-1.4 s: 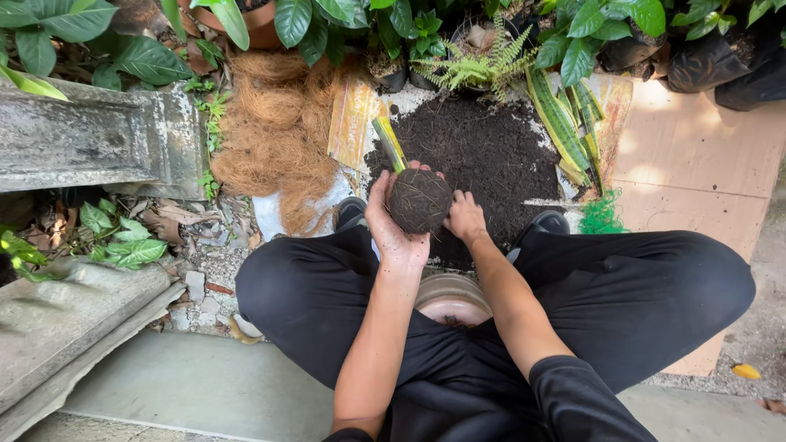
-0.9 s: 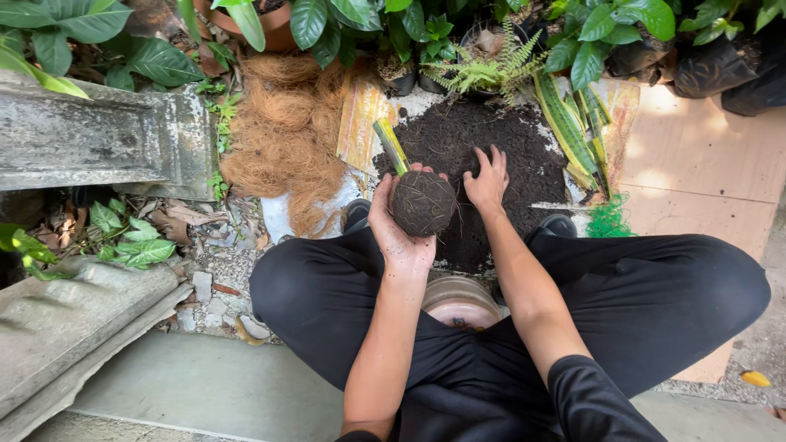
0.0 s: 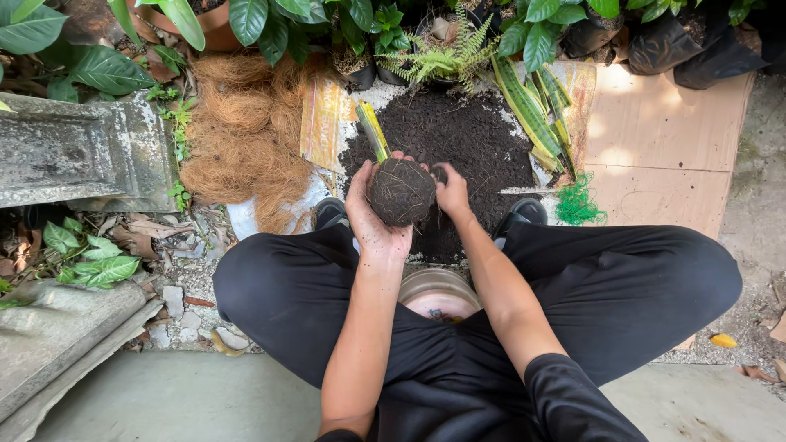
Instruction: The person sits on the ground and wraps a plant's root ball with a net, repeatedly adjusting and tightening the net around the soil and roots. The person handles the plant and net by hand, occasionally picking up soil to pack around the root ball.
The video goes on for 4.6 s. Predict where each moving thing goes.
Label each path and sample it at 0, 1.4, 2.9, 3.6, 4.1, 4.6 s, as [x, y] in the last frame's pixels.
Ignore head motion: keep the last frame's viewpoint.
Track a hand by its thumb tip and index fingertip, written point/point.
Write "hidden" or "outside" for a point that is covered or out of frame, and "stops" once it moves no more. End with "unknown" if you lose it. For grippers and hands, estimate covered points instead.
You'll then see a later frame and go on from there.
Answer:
soil root ball with snake plant cutting: [400, 192] [408, 209] [425, 180] [411, 162] [402, 157] [395, 155]
left hand: [364, 164]/[387, 156] [376, 182]/[400, 174] [391, 153]/[415, 142] [377, 137]/[401, 126] [367, 130]/[391, 120] [363, 129]/[384, 118]
right hand: [426, 169]/[428, 153] [424, 201]/[428, 185] [421, 176]/[420, 151] [413, 153]/[420, 149] [431, 140]/[424, 122] [399, 166]/[397, 144]

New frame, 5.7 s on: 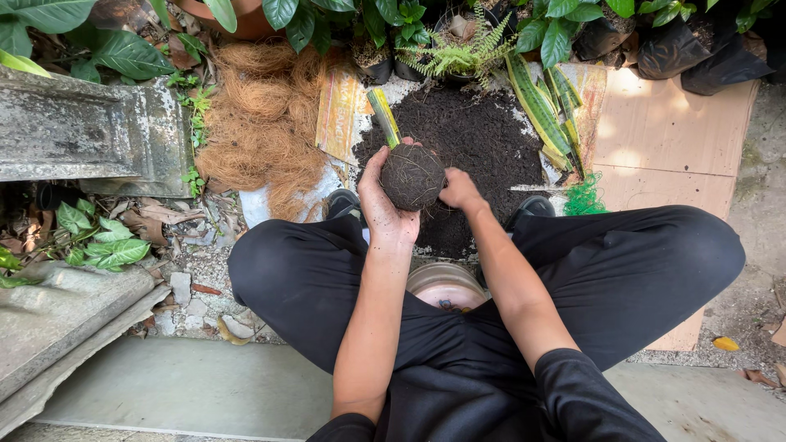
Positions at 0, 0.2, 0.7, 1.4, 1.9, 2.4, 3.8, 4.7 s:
soil root ball with snake plant cutting: [411, 176] [410, 175] [408, 169] [401, 164] [397, 164] [399, 157] [400, 156] [403, 143]
left hand: [381, 151]/[402, 140] [379, 149]/[400, 138] [376, 143]/[400, 132] [368, 138]/[389, 127] [362, 138]/[385, 127] [367, 131]/[387, 120] [367, 128]/[389, 119] [370, 117]/[391, 106]
right hand: [429, 182]/[434, 167] [427, 184]/[429, 176] [433, 158]/[430, 150] [422, 164]/[426, 158] [421, 201]/[418, 186] [428, 170]/[427, 174] [431, 170]/[426, 156] [426, 160]/[429, 147]

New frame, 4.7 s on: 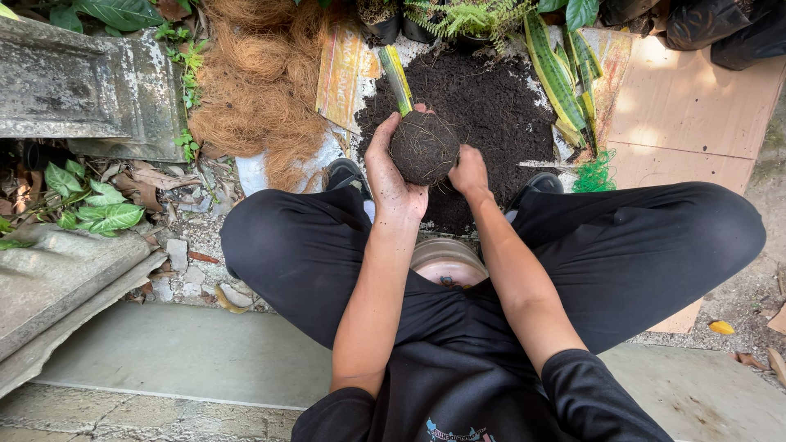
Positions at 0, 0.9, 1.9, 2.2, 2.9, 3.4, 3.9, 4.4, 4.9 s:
soil root ball with snake plant cutting: [424, 146] [423, 131] [419, 139] [421, 142] [420, 136] [418, 132] [412, 135] [406, 136] [396, 135]
left hand: [389, 118]/[413, 107] [391, 100]/[414, 91] [387, 112]/[409, 101] [388, 115]/[411, 106] [387, 110]/[410, 99] [388, 106]/[410, 97] [382, 109]/[404, 101] [378, 111]/[396, 103] [365, 107]/[389, 100]
right hand: [443, 155]/[446, 141] [428, 136]/[428, 131] [406, 143]/[406, 115] [416, 127]/[417, 112] [382, 119]/[378, 111] [408, 176]/[411, 142] [424, 148]/[435, 126] [413, 98]/[411, 106] [456, 68]/[444, 86]

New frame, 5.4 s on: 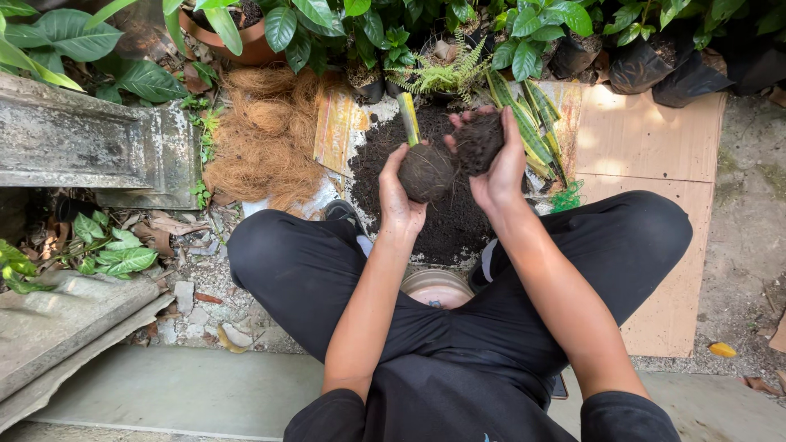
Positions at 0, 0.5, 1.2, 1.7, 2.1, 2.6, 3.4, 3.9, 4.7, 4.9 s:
soil root ball with snake plant cutting: [425, 172] [420, 178] [420, 182] [425, 186] [430, 194] [427, 194] [421, 193] [429, 200] stops
left hand: [400, 149]/[418, 144] [399, 159]/[411, 147] [400, 159]/[418, 154] [407, 163]/[415, 155] [430, 186]/[422, 160] [417, 181]/[417, 164] [405, 168]/[420, 164] [415, 180]/[421, 170] [405, 175]/[421, 174] [391, 172]/[415, 165]
right hand: [509, 111]/[482, 115] [433, 163]/[419, 142] [428, 176]/[419, 151] [438, 165]/[426, 152] [442, 157]/[434, 144] [438, 170]/[429, 155] [426, 187]/[429, 156] [438, 182]/[428, 164] [440, 184]/[425, 167] [457, 179]/[427, 156]

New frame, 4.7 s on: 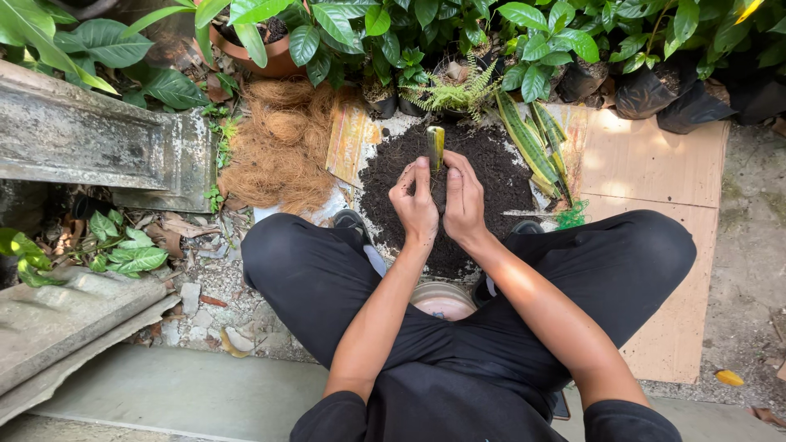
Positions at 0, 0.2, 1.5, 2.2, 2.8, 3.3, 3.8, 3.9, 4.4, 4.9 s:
left hand: [418, 162]/[432, 164] [405, 158]/[427, 155] [432, 171]/[434, 163] [441, 176]/[440, 165] [411, 160]/[435, 159] [406, 160]/[430, 160] [405, 157]/[432, 157] [408, 154]/[430, 155] [416, 156]/[433, 156] [417, 156]/[435, 156]
right hand: [453, 170]/[437, 155] [469, 164]/[440, 144] [441, 174]/[432, 155] [457, 165]/[437, 150] [433, 182]/[434, 152] [424, 193]/[437, 149] [455, 166]/[438, 148] [445, 166]/[436, 149] [439, 173]/[436, 149] [444, 185]/[438, 157]

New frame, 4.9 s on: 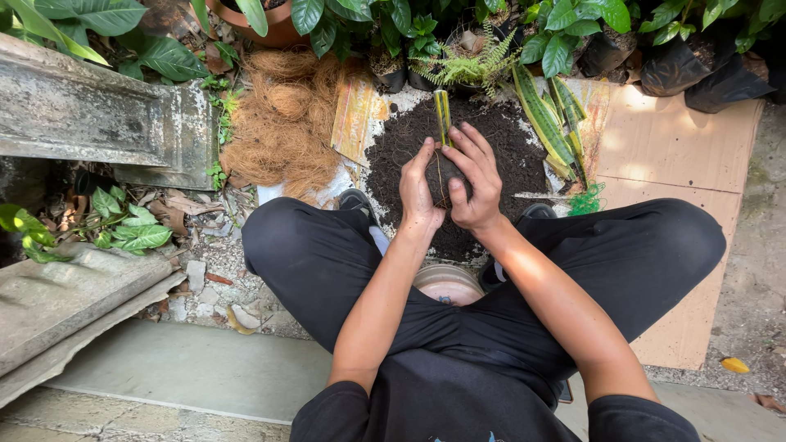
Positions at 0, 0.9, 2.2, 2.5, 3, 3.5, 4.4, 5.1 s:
soil root ball with snake plant cutting: [442, 178] [450, 180] [449, 194] [435, 204] [457, 217] [458, 222] [465, 243] [458, 244]
left hand: [424, 141]/[442, 142] [420, 142]/[448, 144] [420, 149]/[447, 156] [403, 158]/[430, 161] [423, 170]/[451, 174] [418, 174]/[460, 185] [425, 201]/[456, 206] [421, 203]/[442, 199]
right hand: [451, 175]/[445, 144] [435, 193]/[440, 156] [438, 192]/[435, 182] [422, 221]/[418, 197] [450, 219]/[444, 207] [444, 234]/[442, 216] [468, 269]/[456, 238] [446, 262]/[446, 245]

